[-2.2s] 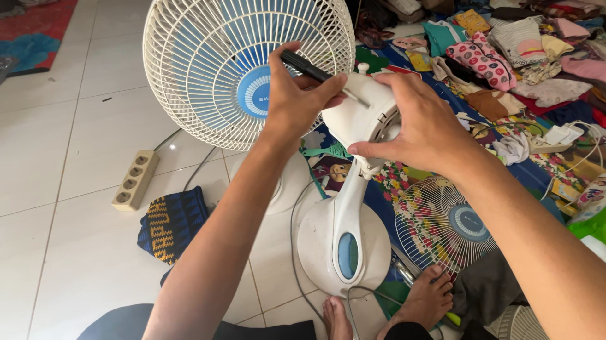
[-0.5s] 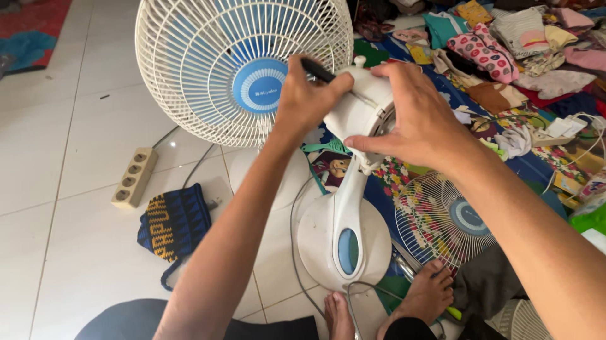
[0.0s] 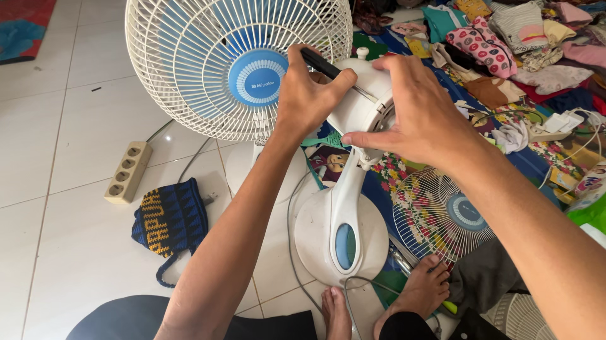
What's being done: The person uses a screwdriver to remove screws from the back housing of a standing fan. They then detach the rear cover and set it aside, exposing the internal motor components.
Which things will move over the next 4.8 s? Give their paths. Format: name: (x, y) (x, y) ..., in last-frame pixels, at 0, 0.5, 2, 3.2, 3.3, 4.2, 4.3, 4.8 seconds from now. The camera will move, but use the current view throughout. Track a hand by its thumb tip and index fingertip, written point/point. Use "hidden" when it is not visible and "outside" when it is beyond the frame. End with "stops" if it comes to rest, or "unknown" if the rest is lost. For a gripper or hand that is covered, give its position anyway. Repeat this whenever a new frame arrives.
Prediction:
black-handled screwdriver: (337, 75) (337, 61) (332, 75) (328, 71) (330, 71) (405, 18) (429, 27) (443, 47)
white standing fan without grille or blades: (362, 106) (363, 111) (363, 108) (365, 107) (367, 109) (373, 112) (373, 112) (390, 117)
left hand: (352, 74)/(315, 60) (356, 68)/(321, 20) (345, 78)/(312, 46) (351, 80)/(306, 31) (351, 79)/(307, 31) (419, 37)/outside (444, 52)/outside (419, 99)/(417, 76)
right hand: (350, 145)/(380, 64) (354, 151)/(377, 66) (351, 148)/(375, 68) (358, 150)/(380, 63) (359, 150)/(378, 65) (460, 1)/(443, 12) (447, 5)/(436, 7) (452, 25)/(443, 33)

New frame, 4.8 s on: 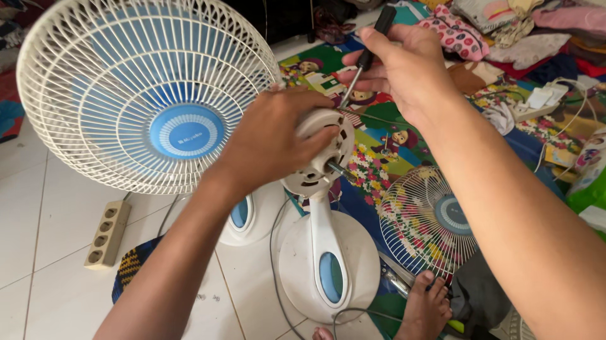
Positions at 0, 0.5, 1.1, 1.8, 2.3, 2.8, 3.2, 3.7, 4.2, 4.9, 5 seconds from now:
black-handled screwdriver: (366, 57) (354, 63) (343, 75) (339, 83) (343, 82) (373, 75) (363, 72) (387, 75) (367, 78) (357, 100) (355, 101)
white standing fan without grille or blades: (317, 154) (319, 154) (324, 157) (329, 162) (325, 164) (330, 163) (327, 162) (327, 164) (327, 167) (331, 161) (330, 163)
left hand: (336, 134)/(331, 106) (331, 134)/(333, 106) (343, 143)/(332, 113) (348, 150)/(340, 115) (352, 149)/(333, 115) (356, 155)/(335, 116) (358, 156)/(333, 119) (357, 159)/(337, 125) (358, 157)/(336, 133) stops
right hand: (367, 32)/(363, 41) (347, 35)/(345, 45) (331, 59)/(329, 70) (329, 65)/(329, 98) (334, 61)/(338, 103) (375, 40)/(362, 88) (359, 39)/(352, 87) (395, 53)/(373, 97) (362, 52)/(357, 99) (350, 82)/(360, 112) (348, 82)/(356, 113)

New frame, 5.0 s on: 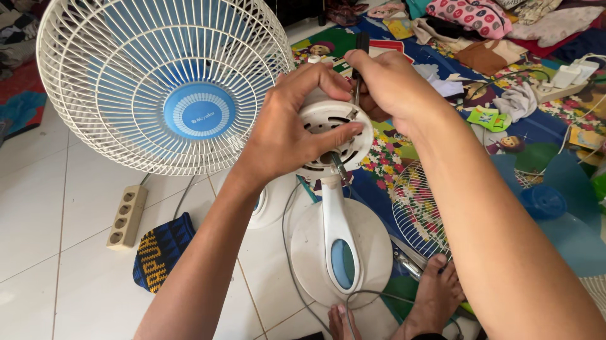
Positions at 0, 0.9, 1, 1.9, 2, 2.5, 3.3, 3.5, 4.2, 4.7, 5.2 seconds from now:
black-handled screwdriver: (359, 73) (428, 150) (406, 154) (420, 131) (412, 114) (375, 84) (406, 109) (395, 114) (394, 114) (398, 118) (395, 121)
white standing fan without grille or blades: (332, 135) (331, 131) (333, 131) (333, 124) (333, 124) (322, 126) (316, 126) (325, 127) (329, 131) (338, 131) (333, 133)
left hand: (357, 129)/(340, 100) (334, 118)/(339, 88) (337, 120)/(339, 89) (327, 122)/(319, 78) (324, 109)/(329, 69) (293, 95)/(333, 85) (302, 87)/(338, 79) (321, 102)/(324, 86) (341, 116)/(336, 99) (341, 126)/(349, 102) (341, 129)/(346, 106)
right hand: (352, 53)/(361, 85) (394, 130)/(392, 116) (378, 137)/(380, 119) (390, 108)/(390, 95) (386, 92)/(376, 85) (340, 80)/(346, 94) (374, 104)/(370, 91) (348, 121)/(361, 95) (349, 126)/(368, 98) (350, 123)/(370, 100) (348, 125)/(367, 105)

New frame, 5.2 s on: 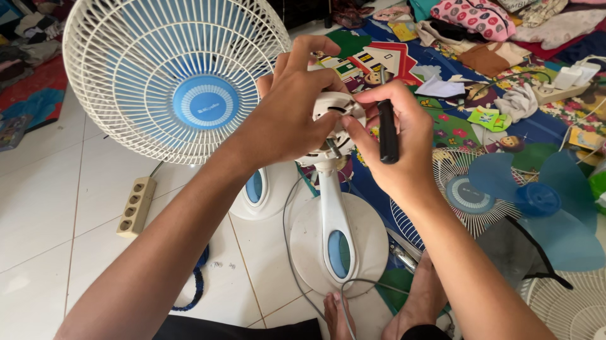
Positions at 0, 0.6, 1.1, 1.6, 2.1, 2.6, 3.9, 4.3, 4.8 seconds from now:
black-handled screwdriver: (386, 117) (365, 115) (381, 140) (369, 152) (391, 109) (393, 168) (357, 168) (354, 166) (359, 162)
white standing fan without grille or blades: (329, 127) (289, 123) (300, 131) (306, 119) (288, 129) (298, 121) (307, 123) (300, 135) (310, 132)
left hand: (337, 124)/(342, 103) (264, 161)/(262, 112) (292, 185)/(278, 175) (310, 174)/(291, 169) (291, 171)/(252, 123) (318, 175)/(239, 127) (311, 176)/(312, 143) (321, 180)/(251, 124) (334, 175)/(252, 119)
right hand: (343, 120)/(360, 101) (339, 119)/(347, 93) (355, 133)/(360, 127) (347, 165)/(347, 154) (366, 111)/(364, 99) (388, 164)/(380, 150) (339, 173)/(342, 163) (338, 174)/(345, 165) (337, 175)/(348, 167)

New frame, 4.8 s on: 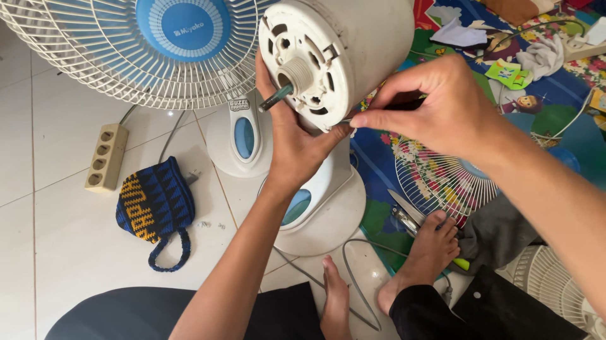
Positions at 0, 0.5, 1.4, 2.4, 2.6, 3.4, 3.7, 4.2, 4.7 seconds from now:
black-handled screwdriver: (390, 108) (380, 119) (366, 133) (370, 127) (362, 126) (359, 125) (372, 121) (387, 111) (389, 105)
white standing fan without grille or blades: (331, 68) (337, 68) (345, 67) (348, 66) (349, 64) (337, 55) (332, 59) stops
left hand: (355, 124)/(259, 46) (361, 120)/(277, 55) (354, 130)/(290, 59) (358, 125)/(303, 65) (356, 122)/(302, 63) (352, 115)/(286, 59) (346, 131)/(285, 56) (350, 127)/(294, 61) (345, 126)/(292, 62)
right hand: (361, 122)/(375, 114) (341, 126)/(368, 115) (339, 132)/(356, 137) (348, 127)/(359, 129) (334, 125)/(348, 131) (357, 132)/(347, 118) (360, 124)/(347, 117) (372, 112)/(389, 91) (376, 115)/(400, 102)

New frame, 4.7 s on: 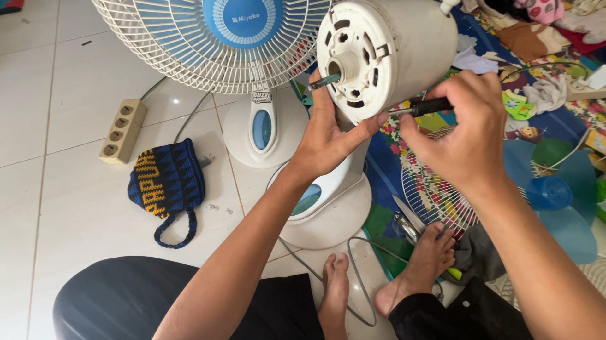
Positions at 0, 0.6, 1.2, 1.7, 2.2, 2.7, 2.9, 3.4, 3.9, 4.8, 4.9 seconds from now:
black-handled screwdriver: (422, 108) (421, 113) (413, 122) (421, 136) (423, 123) (419, 138) (430, 130) (417, 119) (433, 135) (420, 123) (421, 123)
white standing fan without grille or blades: (381, 62) (385, 66) (388, 68) (383, 67) (393, 65) (386, 69) (388, 69) (386, 68) (384, 68) (395, 66) (396, 63)
left hand: (382, 121)/(341, 59) (385, 136)/(337, 54) (389, 123)/(343, 72) (390, 117)/(338, 76) (398, 122)/(348, 77) (392, 115)/(339, 79) (396, 120)/(343, 80) (391, 118)/(344, 81) (392, 116)/(340, 81) (400, 121)/(347, 80) (401, 121)/(347, 79)
right hand: (409, 116)/(433, 106) (397, 120)/(419, 108) (383, 124)/(411, 116) (385, 131)/(439, 146) (392, 124)/(427, 121) (387, 131)/(446, 154) (394, 129)/(443, 135) (383, 119)/(411, 118) (377, 123)/(420, 135) (383, 127)/(419, 117) (384, 125)/(420, 116)

